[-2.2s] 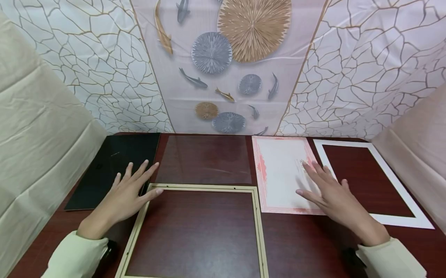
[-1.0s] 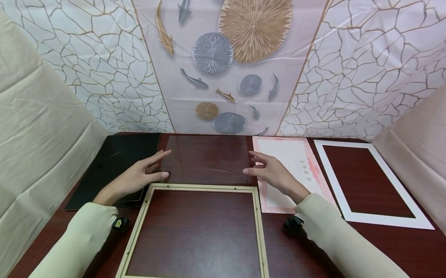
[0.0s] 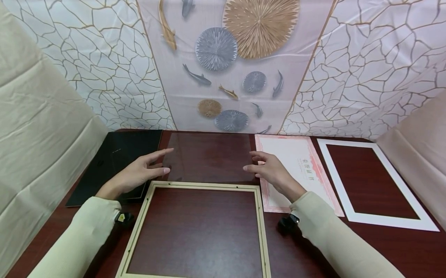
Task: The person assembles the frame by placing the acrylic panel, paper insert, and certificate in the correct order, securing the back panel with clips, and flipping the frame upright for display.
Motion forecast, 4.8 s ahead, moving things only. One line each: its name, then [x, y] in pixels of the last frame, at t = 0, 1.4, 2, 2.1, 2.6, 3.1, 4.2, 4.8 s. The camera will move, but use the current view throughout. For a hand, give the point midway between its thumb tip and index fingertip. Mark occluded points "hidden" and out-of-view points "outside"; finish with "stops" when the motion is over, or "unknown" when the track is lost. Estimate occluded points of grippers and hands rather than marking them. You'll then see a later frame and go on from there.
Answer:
clear acrylic panel: [209, 156] [210, 155] [210, 155] [210, 156] [211, 163] [211, 166] [209, 204] [204, 225]
left hand: [177, 158] [177, 162] [171, 159] [170, 159] [171, 167] [171, 172] [155, 206] [142, 226]
right hand: [251, 159] [253, 158] [259, 159] [261, 160] [264, 165] [268, 170] [272, 191] [263, 212]

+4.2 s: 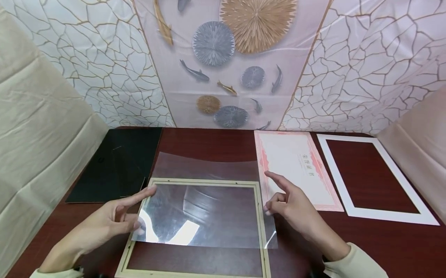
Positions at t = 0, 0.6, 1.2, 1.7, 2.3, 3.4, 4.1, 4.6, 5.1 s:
clear acrylic panel: [208, 201] [203, 221] [200, 224] [200, 224] [200, 224] [200, 223] [205, 198] stops
light wooden picture frame: [199, 225] [199, 225] [199, 225] [199, 225] [199, 225] [200, 224] [203, 205] [204, 199] [205, 199]
left hand: [154, 203] [141, 223] [141, 227] [144, 227] [154, 234] [159, 245] [168, 224] [170, 217] [170, 216]
right hand: [271, 187] [262, 208] [259, 211] [258, 214] [258, 215] [257, 226] [292, 197] [339, 183] [349, 187]

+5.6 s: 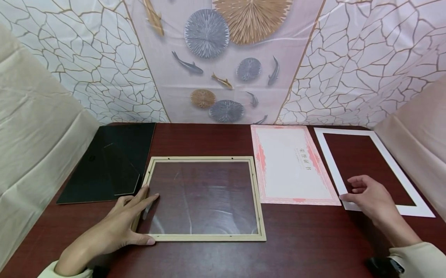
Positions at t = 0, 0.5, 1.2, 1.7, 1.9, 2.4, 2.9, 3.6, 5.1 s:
white paper mat border: [367, 168] [367, 168] [367, 168] [367, 168] [367, 168] [368, 166] [372, 163] [366, 163] [317, 165]
right hand: [348, 187] [349, 188] [350, 186] [348, 187] [349, 188] [352, 187] [354, 179] [354, 183] [326, 208]

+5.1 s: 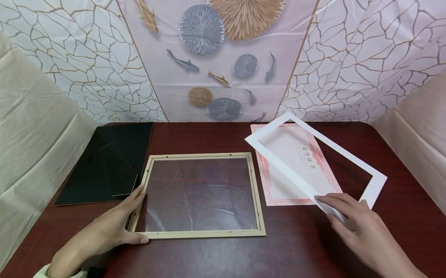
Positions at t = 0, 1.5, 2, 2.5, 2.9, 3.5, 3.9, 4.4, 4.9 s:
light wooden picture frame: [199, 193] [203, 179] stops
white paper mat border: [315, 163] [216, 172] [208, 177] [203, 176] stops
left hand: [155, 211] [159, 199] stops
right hand: [326, 206] [252, 208] [244, 210] [238, 209] [236, 207] [236, 208] [241, 206] [263, 204] [304, 180]

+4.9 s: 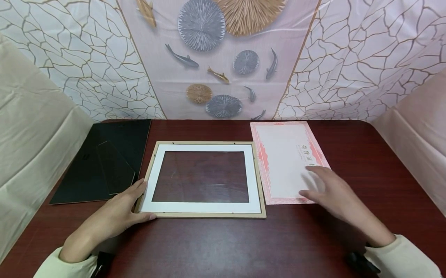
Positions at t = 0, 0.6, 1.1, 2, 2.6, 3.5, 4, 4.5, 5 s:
pink-bordered certificate: [293, 160] [293, 160] [292, 160] [287, 156] [286, 155] [304, 164] [303, 164] [298, 161] [299, 162]
right hand: [305, 179] [326, 174] [324, 174] [326, 167] [323, 166] [338, 175] [336, 174] [333, 176] [332, 172]

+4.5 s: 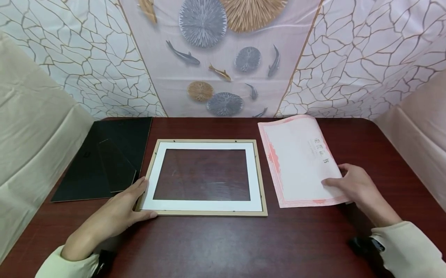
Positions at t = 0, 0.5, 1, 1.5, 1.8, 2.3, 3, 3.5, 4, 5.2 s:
light wooden picture frame: [203, 175] [204, 175] [205, 175] [205, 176] [206, 177] [212, 183] stops
pink-bordered certificate: [300, 160] [301, 160] [302, 159] [300, 158] [301, 158] [270, 148] [224, 170] [220, 170] [212, 180] [214, 179]
left hand: [160, 195] [159, 194] [160, 194] [160, 193] [161, 194] [163, 194] [165, 190] stops
right hand: [335, 174] [334, 170] [341, 162] [343, 154] [348, 151] [313, 158] [254, 187] [253, 184] [238, 202] [239, 215]

